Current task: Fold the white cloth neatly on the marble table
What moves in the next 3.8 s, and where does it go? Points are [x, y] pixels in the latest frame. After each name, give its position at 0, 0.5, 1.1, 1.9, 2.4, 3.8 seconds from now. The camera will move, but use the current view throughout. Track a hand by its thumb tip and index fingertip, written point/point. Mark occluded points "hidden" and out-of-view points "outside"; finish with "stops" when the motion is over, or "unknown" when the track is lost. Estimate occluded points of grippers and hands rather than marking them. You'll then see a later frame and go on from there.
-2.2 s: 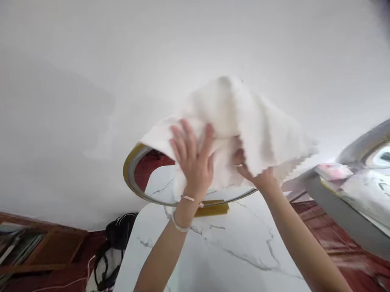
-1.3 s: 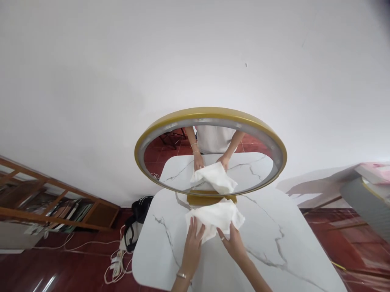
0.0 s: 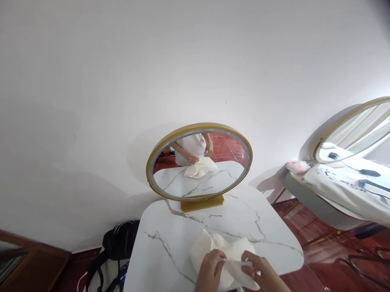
white cloth: [224, 255] [227, 251] [243, 247] [260, 229] [278, 240] [247, 216]
left hand: [221, 260]/[226, 263] [234, 270]/[233, 266] [212, 259]/[208, 267] [208, 233]/[207, 241] [224, 214]/[225, 220] unknown

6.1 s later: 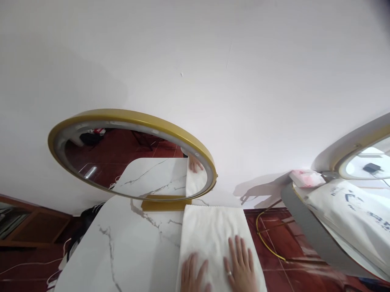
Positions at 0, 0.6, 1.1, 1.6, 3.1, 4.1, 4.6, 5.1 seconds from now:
white cloth: [218, 247] [224, 250] [223, 252] [212, 246] [176, 256] [125, 248] [125, 227] [128, 240]
left hand: [205, 268]/[207, 252] [220, 266]/[219, 244] [200, 223]/[202, 221] [201, 223]/[198, 208] [188, 228]/[189, 211] [129, 225]/[128, 212] [131, 202]/[130, 193] [138, 218]/[143, 206]
right hand: [226, 257]/[231, 240] [230, 253]/[239, 235] [230, 263]/[241, 245] [215, 271]/[217, 254] outside/[166, 271] [138, 231]/[141, 216] [137, 206]/[140, 195] [138, 227]/[136, 213]

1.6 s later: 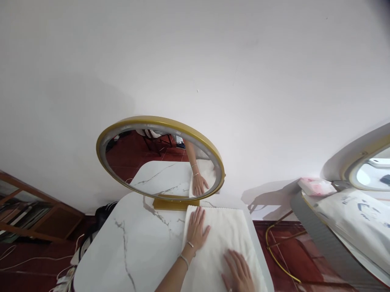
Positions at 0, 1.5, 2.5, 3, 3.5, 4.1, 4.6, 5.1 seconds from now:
white cloth: [219, 247] [184, 254] [136, 242] [137, 223] [139, 235] [128, 236] [122, 268] [156, 265]
left hand: [208, 225]/[206, 209] [196, 228]/[197, 212] [140, 221]/[140, 209] [143, 200]/[142, 192] [149, 216]/[154, 205] [123, 218]/[122, 211] [106, 275]/[104, 257] [151, 248]/[156, 231]
right hand: [222, 274]/[224, 255] outside/[174, 267] [149, 227]/[152, 212] [148, 204]/[151, 194] [149, 223]/[148, 209] [130, 220]/[132, 214] outside/[112, 263] [153, 264]/[154, 248]

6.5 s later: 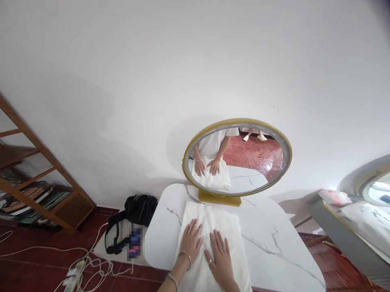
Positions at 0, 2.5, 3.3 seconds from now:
white cloth: [211, 246] [222, 185] [234, 144]
left hand: [198, 238]/[203, 224] [211, 174]/[221, 175] [236, 122]/[236, 121]

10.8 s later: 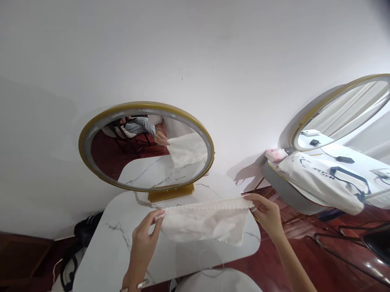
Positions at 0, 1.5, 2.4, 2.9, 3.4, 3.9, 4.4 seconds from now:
white cloth: [207, 221] [217, 222] [213, 214] [214, 208] [214, 201] [218, 218] [219, 197]
left hand: [162, 218]/[163, 215] [158, 229]/[160, 234] [202, 193]/[195, 184] [202, 189]/[197, 183] [207, 181]/[202, 178] [213, 238]/[212, 219] [215, 208]/[212, 194]
right hand: [249, 204]/[244, 200] [277, 206]/[286, 207] [211, 187]/[212, 181] [215, 190]/[214, 181] [216, 179]/[218, 173] [227, 217]/[228, 201] [224, 190]/[224, 182]

